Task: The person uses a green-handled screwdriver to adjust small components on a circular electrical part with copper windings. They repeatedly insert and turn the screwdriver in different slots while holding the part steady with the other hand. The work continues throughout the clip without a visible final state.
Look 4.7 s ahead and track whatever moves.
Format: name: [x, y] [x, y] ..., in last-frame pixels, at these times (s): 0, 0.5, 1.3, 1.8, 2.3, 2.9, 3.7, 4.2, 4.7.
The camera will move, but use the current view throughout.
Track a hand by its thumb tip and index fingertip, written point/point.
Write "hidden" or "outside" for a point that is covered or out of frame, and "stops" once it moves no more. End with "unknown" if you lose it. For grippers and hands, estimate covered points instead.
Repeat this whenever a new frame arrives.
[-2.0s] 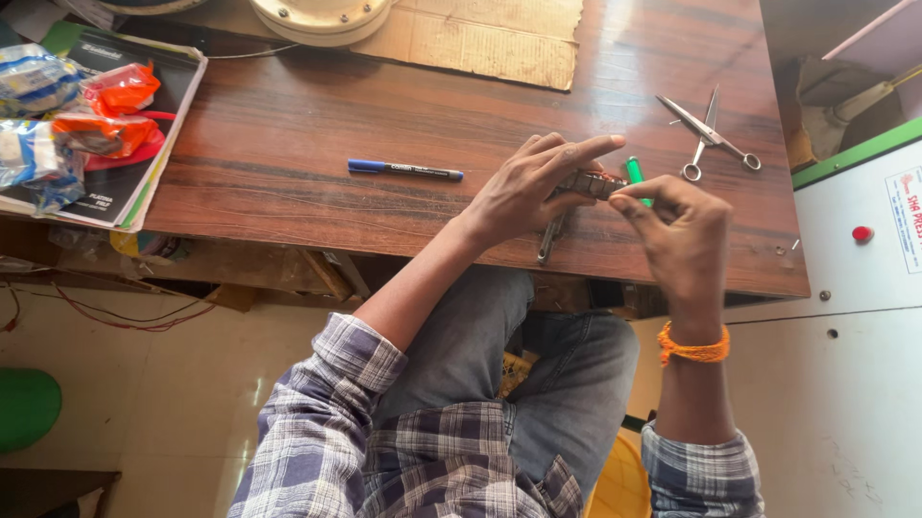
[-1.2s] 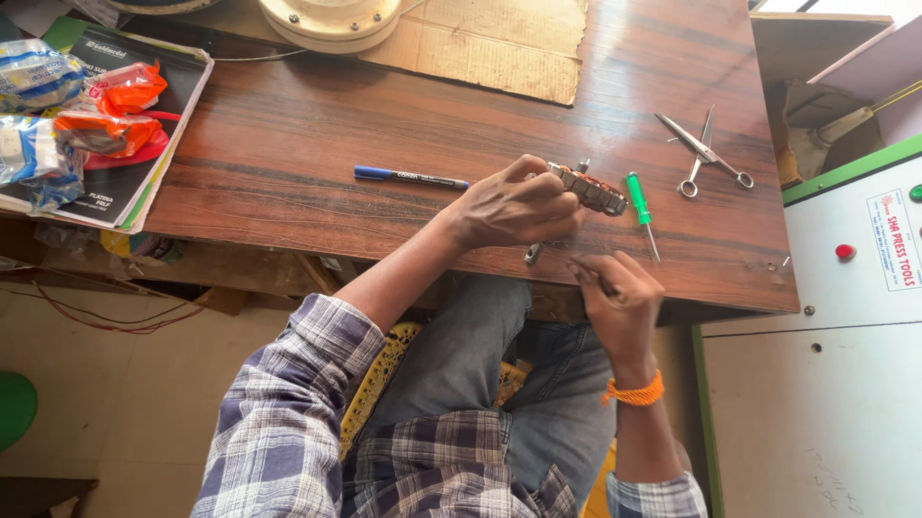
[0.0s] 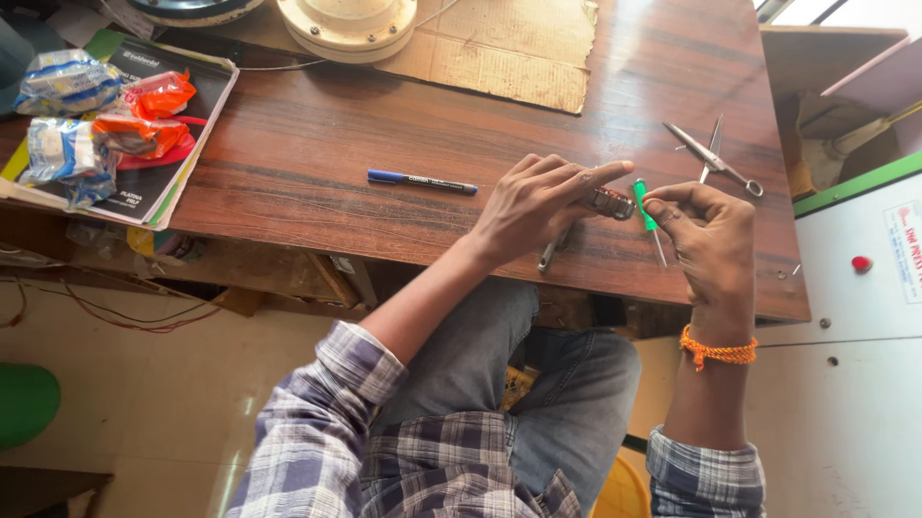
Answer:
left hand: [599, 218]/[629, 156] [598, 215]/[610, 192] [575, 210]/[561, 214] [578, 214]/[568, 217] [595, 225]/[623, 169] [577, 224]/[614, 224] [578, 209]/[568, 218] [601, 217]/[598, 172] [587, 223]/[614, 170]
right hand: [647, 203]/[651, 194] [622, 222]/[614, 210] [631, 220]/[640, 214] [616, 168]/[619, 162] [663, 223]/[658, 214] [606, 235]/[599, 227] [609, 172]/[615, 165] [631, 179]/[634, 178] [607, 226]/[608, 218]

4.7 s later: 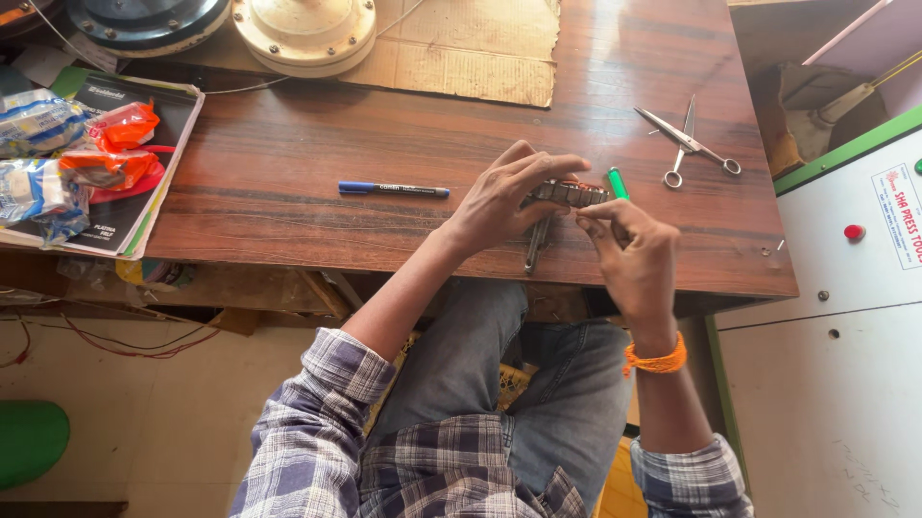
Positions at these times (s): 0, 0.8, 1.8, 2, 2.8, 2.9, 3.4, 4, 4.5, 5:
left hand: [563, 216]/[583, 161] [551, 220]/[542, 220] [579, 215]/[602, 150] [571, 216]/[586, 140] [557, 218]/[547, 216] [553, 215]/[540, 218] [550, 207]/[546, 223] [560, 213]/[593, 153] [550, 217]/[584, 208] [564, 227]/[568, 217]
right hand: [583, 217]/[584, 210] [594, 215]/[598, 210] [625, 171]/[624, 167] [616, 209]/[617, 203] [603, 229]/[609, 222] [588, 215]/[591, 209] [574, 151]/[578, 149] [623, 197]/[627, 193] [564, 240]/[566, 232] [581, 209]/[585, 206]

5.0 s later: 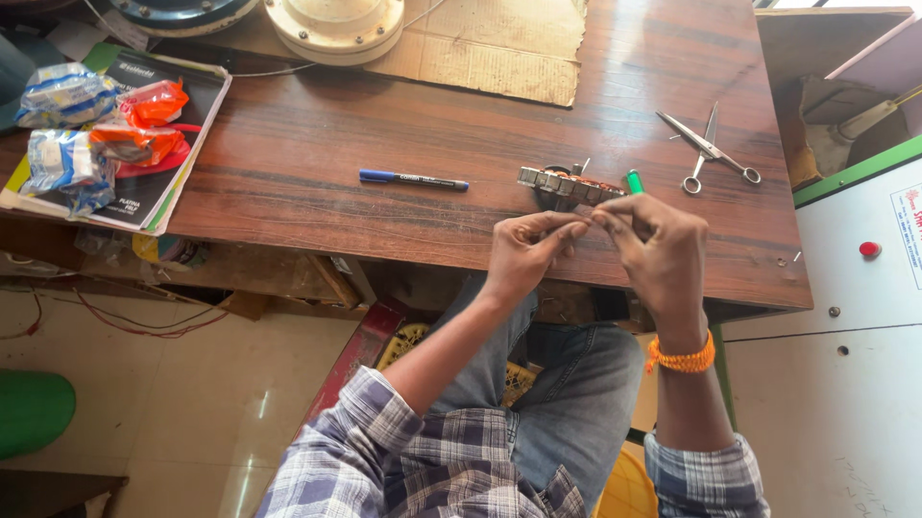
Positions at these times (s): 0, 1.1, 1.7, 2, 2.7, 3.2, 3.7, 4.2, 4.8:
circular stator with copper windings: [571, 186] [571, 187] [582, 196] [580, 190] [567, 185] [581, 190] [589, 195] [580, 190] [569, 186]
left hand: [582, 227]/[586, 218] [575, 208]/[568, 204] [582, 216]/[611, 176] [559, 221]/[580, 217] [570, 202]/[567, 210] [592, 215]/[582, 191] [594, 215]/[612, 164] [571, 219]/[580, 213] [574, 203]/[568, 216]
right hand: [600, 210]/[605, 207] [616, 169]/[618, 162] [597, 228]/[593, 211] [581, 247]/[577, 234] [589, 158]/[590, 153] [624, 170]/[626, 168] [612, 217]/[604, 207] [607, 239]/[606, 227] [595, 162]/[595, 158]

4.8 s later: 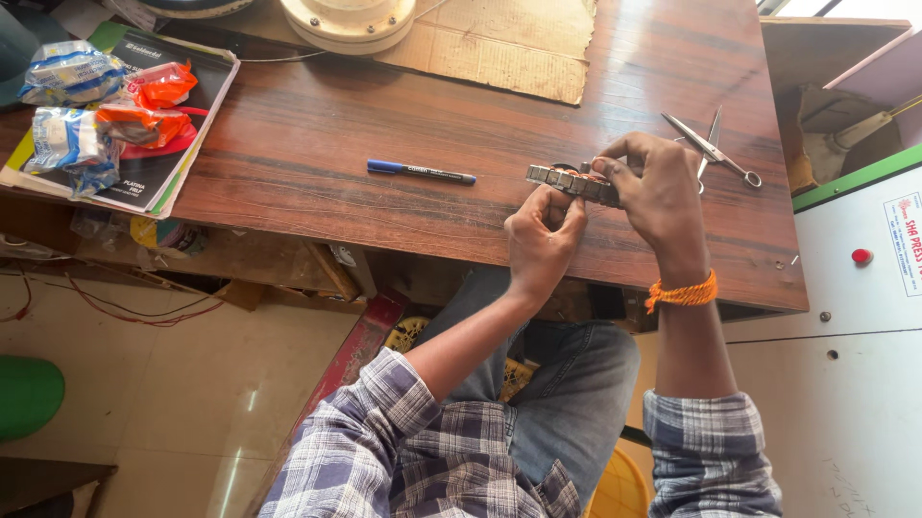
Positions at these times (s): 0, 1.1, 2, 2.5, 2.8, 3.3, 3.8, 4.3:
circular stator with copper windings: [575, 184] [590, 189] [572, 183] [594, 191] [589, 192] [587, 189] [580, 184] [575, 185]
left hand: [579, 201]/[573, 214] [579, 213]/[595, 211] [582, 200]/[576, 207] [610, 211]/[635, 166] [604, 217]/[618, 153] [590, 218]/[617, 202] [584, 211]/[573, 214] [583, 199]/[581, 203]
right hand: [601, 161]/[602, 157] [594, 236]/[594, 232] [605, 154]/[603, 151] [648, 170]/[647, 167] [625, 213]/[625, 209] [610, 219]/[607, 215] [616, 229]/[622, 223] [604, 162]/[606, 158]

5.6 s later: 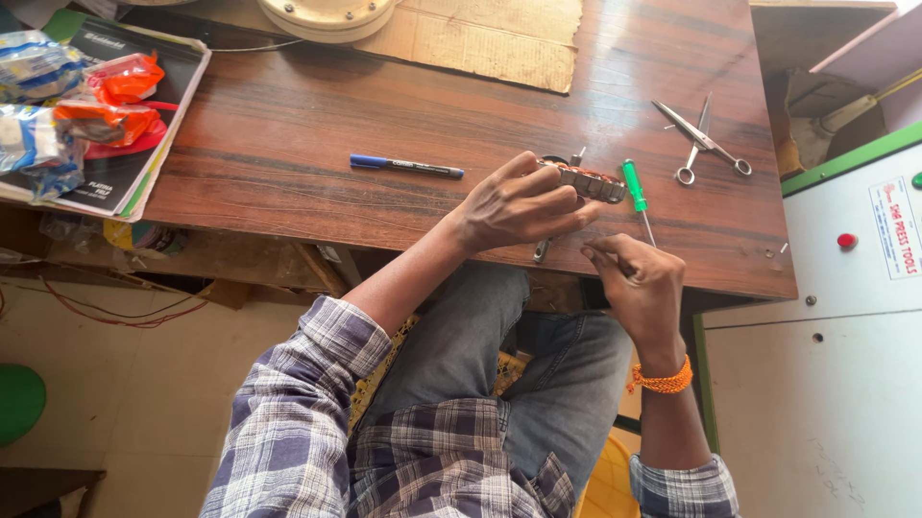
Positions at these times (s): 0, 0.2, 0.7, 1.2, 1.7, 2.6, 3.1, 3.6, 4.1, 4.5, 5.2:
left hand: [569, 207]/[587, 206] [575, 207]/[579, 204] [570, 192]/[570, 199] [589, 212]/[589, 185] [595, 208]/[626, 159] [573, 198]/[563, 207] [605, 207]/[606, 164] [587, 204]/[615, 180] [575, 216]/[574, 212] [570, 205]/[559, 211] [595, 211]/[635, 157]
right hand: [590, 251]/[592, 244] [585, 248]/[583, 242] [590, 154]/[595, 152] [625, 169]/[628, 169] [607, 209]/[612, 209] [603, 168]/[610, 167] [626, 169]/[630, 169] [604, 209]/[605, 201] [596, 236]/[601, 231] [595, 177]/[603, 174] [625, 176]/[630, 169]

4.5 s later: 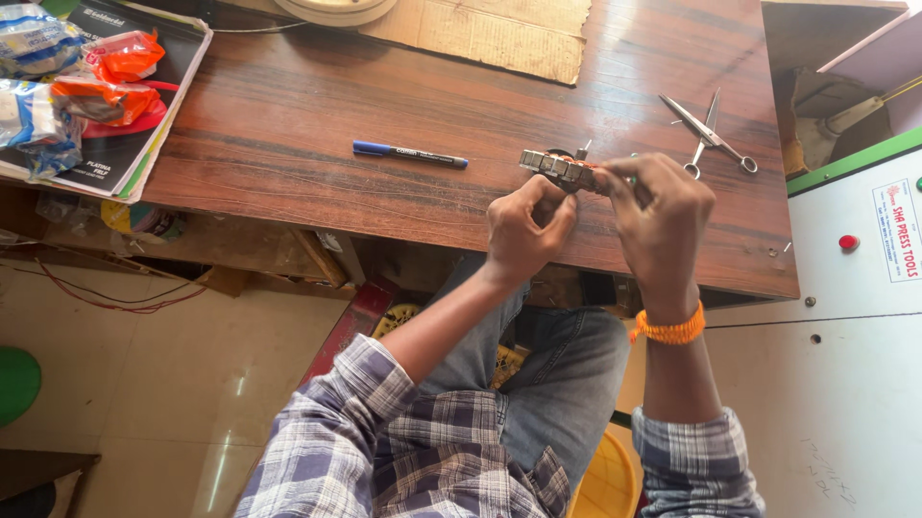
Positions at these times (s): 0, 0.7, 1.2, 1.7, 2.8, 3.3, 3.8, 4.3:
circular stator with copper windings: [568, 171] [588, 179] [583, 179] [586, 178] [592, 182] [588, 180] [577, 175] [571, 171]
left hand: [574, 197]/[562, 203] [599, 204]/[642, 149] [596, 204]/[613, 174] [578, 211]/[598, 205] [609, 204]/[641, 154] [583, 201]/[617, 201] [591, 213]/[588, 207] [581, 190]/[576, 201]
right hand: [600, 169]/[609, 166] [631, 168]/[635, 162] [613, 197]/[620, 190] [596, 220]/[596, 218] [647, 177]/[647, 176] [604, 218]/[602, 207] [629, 232]/[639, 228] [597, 148]/[597, 144]

